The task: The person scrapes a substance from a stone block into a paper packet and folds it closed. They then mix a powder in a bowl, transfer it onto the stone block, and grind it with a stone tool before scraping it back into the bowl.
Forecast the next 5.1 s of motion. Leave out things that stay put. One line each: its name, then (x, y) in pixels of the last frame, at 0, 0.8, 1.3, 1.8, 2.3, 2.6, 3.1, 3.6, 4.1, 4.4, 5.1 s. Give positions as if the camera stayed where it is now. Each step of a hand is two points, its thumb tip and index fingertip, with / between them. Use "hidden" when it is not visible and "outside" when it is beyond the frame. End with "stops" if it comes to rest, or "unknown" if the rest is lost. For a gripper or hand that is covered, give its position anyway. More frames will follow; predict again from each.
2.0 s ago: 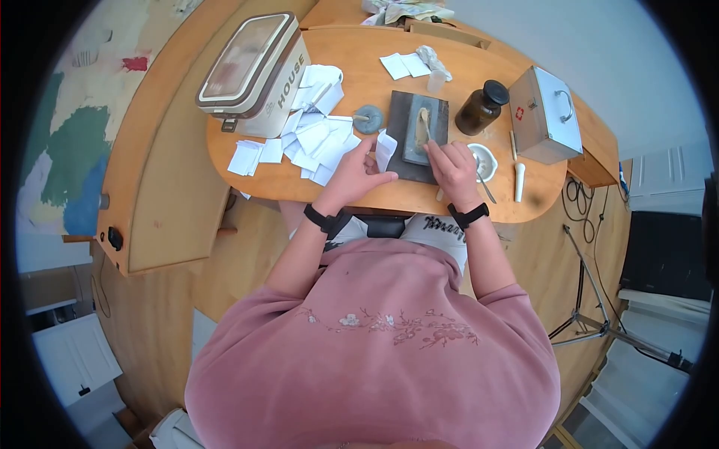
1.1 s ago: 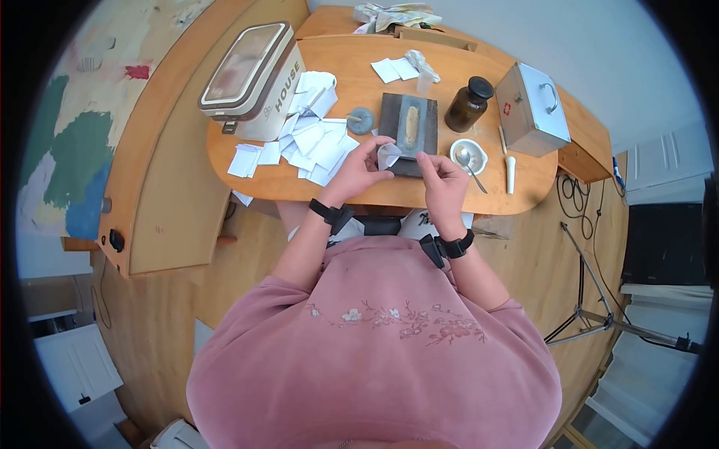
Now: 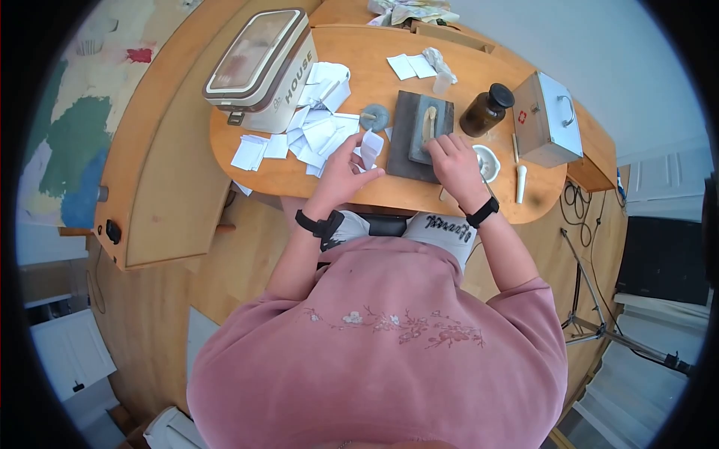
thin metal spatula: (431, 126) (433, 162) (441, 165) (428, 133) (435, 124) (435, 144) (428, 153) (440, 145) (430, 141) stops
white paper packet: (371, 148) (409, 138) (402, 148) (372, 155) (389, 137) (407, 129) (411, 143) (357, 148) (404, 175) (413, 194) (415, 198)
left hand: (382, 173)/(369, 136) (415, 168)/(414, 131) (410, 174)/(406, 136) (383, 181)/(370, 145) (398, 166)/(387, 128) (412, 155)/(409, 116) (415, 165)/(416, 127) (376, 162)/(366, 137) (411, 178)/(411, 164) (408, 177)/(415, 169) (412, 186)/(412, 175)
right hand: (436, 156)/(432, 149) (438, 182)/(445, 176) (454, 167)/(457, 169) (427, 156)/(433, 157) (436, 147)/(439, 145) (439, 167)/(443, 162) (441, 161)/(440, 162) (447, 163)/(450, 158) (428, 176)/(433, 163) (425, 187)/(425, 179) (427, 193)/(428, 184)

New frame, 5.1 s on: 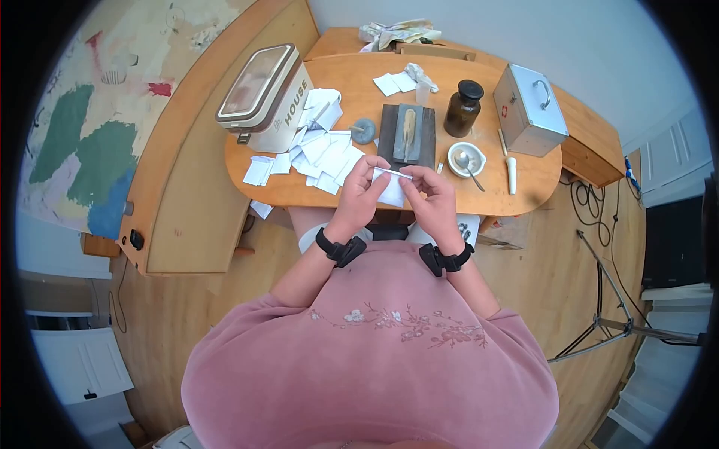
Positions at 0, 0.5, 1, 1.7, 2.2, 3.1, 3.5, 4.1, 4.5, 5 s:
white paper packet: (391, 187) (380, 199) (366, 194) (307, 125) hidden hidden hidden hidden hidden hidden
white paper packet: (404, 82) (404, 82) (404, 82) (404, 82) (405, 82) (407, 95) (394, 154) (366, 179) (371, 189) (365, 172)
left hand: (387, 176)/(387, 167) (375, 177)/(379, 177) (356, 186)/(353, 188) (301, 128)/(304, 115) (399, 84)/(393, 76) (394, 92)/(386, 89) (385, 159)/(379, 158) (360, 147)/(386, 153) (365, 155)/(384, 164) (348, 152)/(359, 154)
right hand: (402, 181)/(402, 173) (394, 189)/(393, 184) (392, 189)/(390, 182) (406, 183)/(405, 178) (422, 180)/(421, 176) (419, 157)/(429, 136) (397, 173)/(401, 137) (376, 191)/(365, 160) (383, 195)/(367, 170) (416, 176)/(411, 148)

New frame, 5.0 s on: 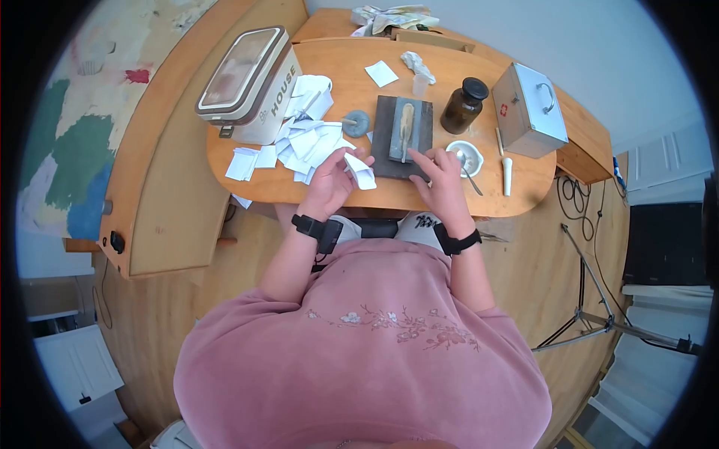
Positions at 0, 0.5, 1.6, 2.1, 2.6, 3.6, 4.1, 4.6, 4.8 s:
thin metal spatula: (404, 143) (403, 125) (400, 126) (406, 122) (406, 124) (409, 113) (409, 117) (407, 126) (406, 129)
left hand: (343, 149)/(354, 151) (330, 149)/(341, 149) (327, 148)/(338, 149) (332, 150)/(342, 150) (330, 150)/(342, 151) (330, 156)/(337, 148) (334, 161)/(338, 149) (347, 173)/(347, 153) (360, 178)/(355, 154)
right hand: (414, 178)/(412, 150) (407, 130)/(408, 128) (413, 137)/(409, 129) (419, 129)/(415, 124) (420, 129)/(416, 125) (421, 128)/(418, 123) (420, 131)/(417, 126) (421, 137)/(414, 131) (420, 138)/(414, 134)

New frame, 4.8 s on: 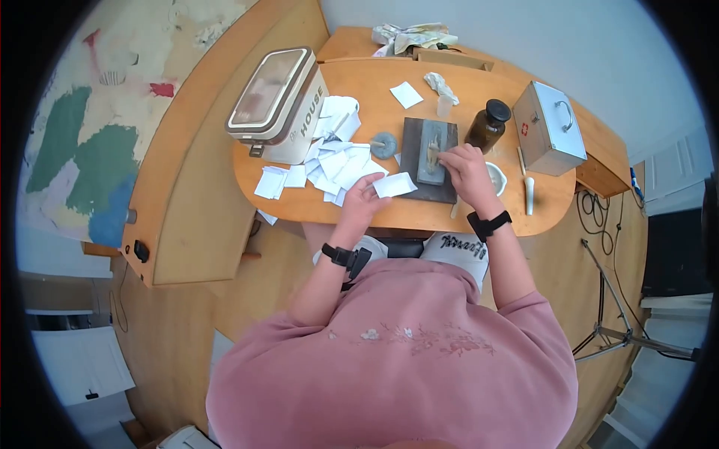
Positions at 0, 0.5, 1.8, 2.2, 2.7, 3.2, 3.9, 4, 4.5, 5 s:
thin metal spatula: (435, 153) (437, 150) (435, 158) (432, 166) (435, 168) (441, 171) (420, 178) (429, 181) (434, 144) (433, 150)
white paper packet: (394, 185) (400, 186) (387, 183) (388, 183) (394, 178) (406, 163) (405, 171) (401, 169) (389, 174) (388, 177)
left hand: (389, 200)/(384, 176) (395, 206)/(389, 175) (385, 203)/(375, 174) (386, 202)/(376, 173) (390, 196)/(384, 166) (396, 183)/(395, 150) (397, 190)/(397, 158) (396, 189)/(392, 157) (389, 196)/(378, 167) (387, 197)/(377, 167)
right hand: (447, 161)/(441, 156) (445, 162)/(442, 156) (437, 176)/(436, 165) (430, 181)/(431, 171) (440, 179)/(437, 172) (451, 182)/(445, 174) (432, 194)/(429, 185) (439, 190)/(437, 179) (444, 151)/(442, 148) (439, 162)/(437, 157)

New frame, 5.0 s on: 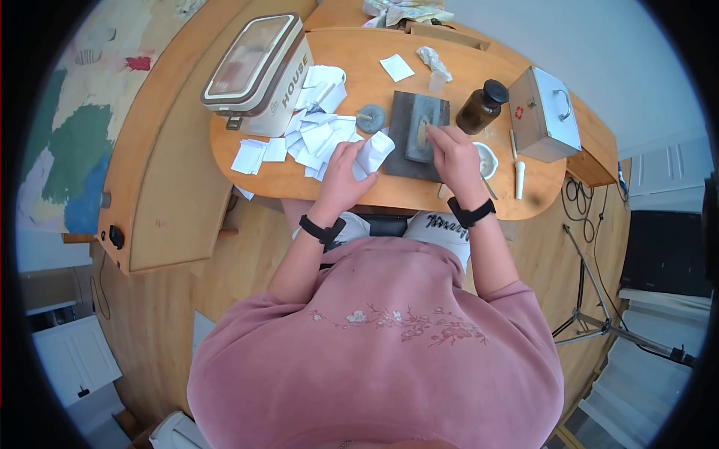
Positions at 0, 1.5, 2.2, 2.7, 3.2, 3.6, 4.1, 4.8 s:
thin metal spatula: (426, 127) (424, 129) (431, 130) (425, 145) (422, 148) (427, 147) (422, 160) (429, 152)
white paper packet: (375, 153) (381, 154) (381, 156) (381, 157) (382, 158) (384, 156) stops
right hand: (432, 140)/(430, 134) (433, 140)/(430, 132) (436, 151)/(435, 140) (424, 166)/(426, 155) (420, 158)/(422, 153) (438, 152)/(430, 150) (441, 162)/(432, 159) (440, 158)/(439, 149)

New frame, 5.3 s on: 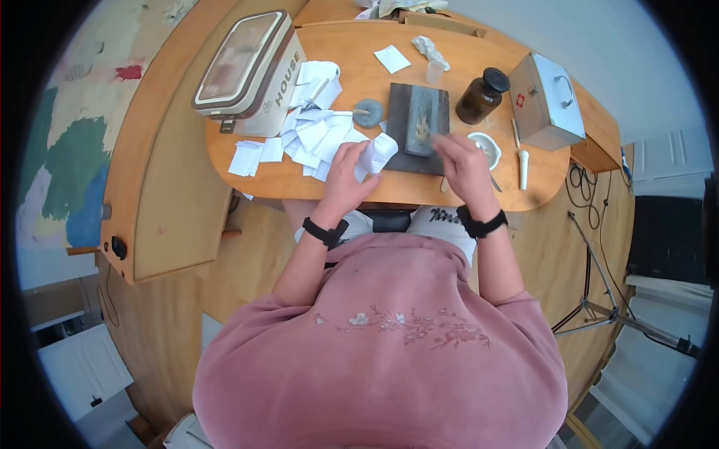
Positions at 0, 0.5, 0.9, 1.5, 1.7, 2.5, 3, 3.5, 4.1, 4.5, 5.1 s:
thin metal spatula: (430, 136) (427, 121) (426, 121) (433, 129) (430, 133) (428, 131) (421, 140) (419, 142) (430, 142) (407, 159) (427, 138)
white paper packet: (377, 153) (384, 151) (382, 151) (386, 152) (388, 156) (388, 154) (383, 156) (384, 155) stops
right hand: (437, 148)/(434, 141) (435, 129)/(435, 126) (434, 127)/(432, 124) (441, 133)/(438, 127) (440, 138)/(437, 132) (437, 148)/(434, 139) (421, 161)/(422, 150) (416, 153)/(416, 148) (444, 147)/(435, 147) (418, 168)/(413, 161) (431, 157)/(431, 146)

